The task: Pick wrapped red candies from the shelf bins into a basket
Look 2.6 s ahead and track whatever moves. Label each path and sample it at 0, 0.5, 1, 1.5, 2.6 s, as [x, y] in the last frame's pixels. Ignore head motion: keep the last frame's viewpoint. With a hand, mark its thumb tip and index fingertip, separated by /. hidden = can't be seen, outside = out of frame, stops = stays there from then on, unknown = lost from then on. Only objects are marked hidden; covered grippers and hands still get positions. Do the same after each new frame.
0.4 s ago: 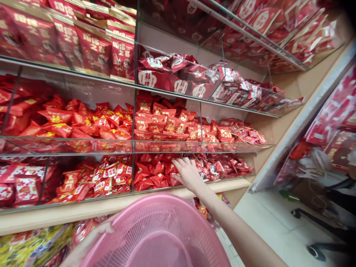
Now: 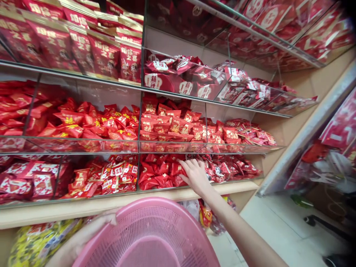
pink plastic basket: [149, 248] [155, 255] stops
red wrapped candy: hidden [172, 200] [167, 191] [174, 193] [172, 203]
left hand: [116, 221]/[128, 212] [146, 204]/[143, 210] [163, 191]/[156, 198] [166, 193]/[160, 201] [165, 200]/[159, 208]
right hand: [181, 173]/[179, 161] [174, 209]/[176, 189] [177, 202]/[178, 198] [179, 203]/[182, 209] [172, 222]/[178, 191]

